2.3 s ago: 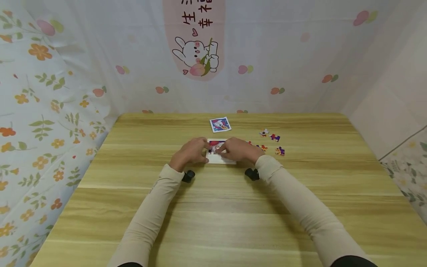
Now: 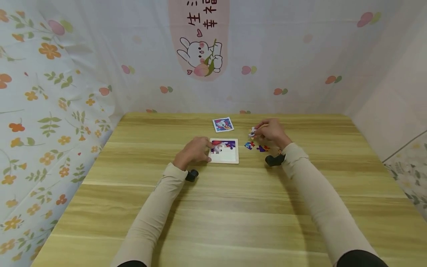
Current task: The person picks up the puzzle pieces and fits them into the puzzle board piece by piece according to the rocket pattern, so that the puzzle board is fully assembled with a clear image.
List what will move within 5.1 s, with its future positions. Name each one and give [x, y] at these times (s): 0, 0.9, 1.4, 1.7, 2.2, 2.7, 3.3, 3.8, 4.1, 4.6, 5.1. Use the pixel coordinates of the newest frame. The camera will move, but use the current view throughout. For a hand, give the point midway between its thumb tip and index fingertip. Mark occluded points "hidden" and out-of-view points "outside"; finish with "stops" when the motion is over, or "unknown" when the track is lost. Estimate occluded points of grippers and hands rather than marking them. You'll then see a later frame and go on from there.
mostly white puzzle piece: [253, 133] [226, 147] [223, 149] stops
purple and magenta puzzle piece: [278, 138] [278, 138] [278, 138] [278, 138] [278, 138] [278, 138] [277, 138] [278, 137] [276, 138] [263, 140] [243, 146]
right hand: [258, 132] [231, 145] [227, 147] [227, 148] [228, 149] [256, 145] [282, 139] [283, 138] [283, 137] [269, 138] [248, 143]

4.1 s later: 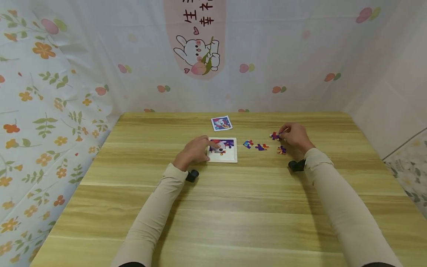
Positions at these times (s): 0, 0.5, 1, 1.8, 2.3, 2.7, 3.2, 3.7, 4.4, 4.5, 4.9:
purple and magenta puzzle piece: [275, 136] [261, 138] [241, 145] [231, 147] stops
right hand: [282, 135] [268, 136] [247, 142] [235, 145] [234, 145] [235, 145] [236, 146] [231, 150] stops

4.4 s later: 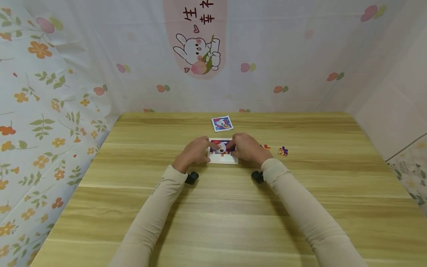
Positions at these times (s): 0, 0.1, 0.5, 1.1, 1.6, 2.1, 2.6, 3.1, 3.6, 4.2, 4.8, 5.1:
blue puzzle piece with red tab: hidden hidden hidden hidden hidden hidden hidden [249, 145] [249, 144] [251, 148] [236, 149] [224, 153]
right hand: [230, 152] [231, 152] [230, 151] [231, 151] [233, 152] [234, 151] [241, 147] [254, 144] [253, 144] [250, 145] [238, 146] [224, 148]

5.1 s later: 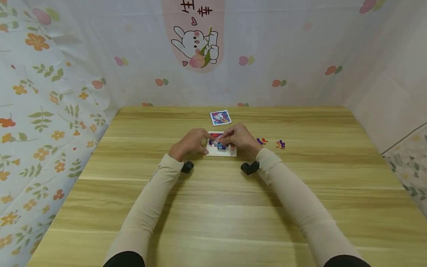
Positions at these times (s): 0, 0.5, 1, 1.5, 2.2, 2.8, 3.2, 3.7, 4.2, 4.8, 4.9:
blue puzzle piece with red tab: [222, 146] [212, 149] stops
right hand: [222, 141] [213, 145] [213, 145] [213, 145] [215, 147] [217, 150] [217, 150] [219, 154] [243, 142] [265, 142] [265, 142]

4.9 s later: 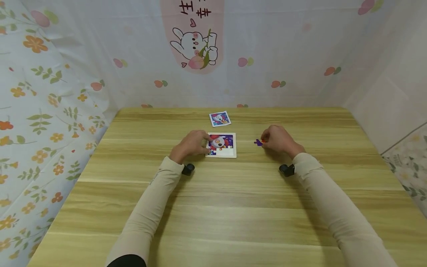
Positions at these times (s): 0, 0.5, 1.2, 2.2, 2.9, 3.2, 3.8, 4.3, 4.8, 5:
purple puzzle piece with red-orange end: [260, 142] [255, 143] [227, 148] [219, 150] stops
right hand: [265, 143] [261, 141] [233, 145] [224, 148] [222, 149] [225, 152] [226, 150] [259, 147] [285, 146] [285, 147]

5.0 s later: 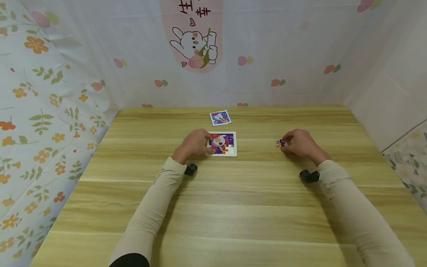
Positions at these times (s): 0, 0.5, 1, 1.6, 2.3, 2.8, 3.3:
yellow and purple puzzle piece: [281, 144] [277, 144] [260, 145] [238, 147] [229, 149] stops
right hand: [285, 145] [282, 144] [266, 143] [244, 145] [236, 146] stops

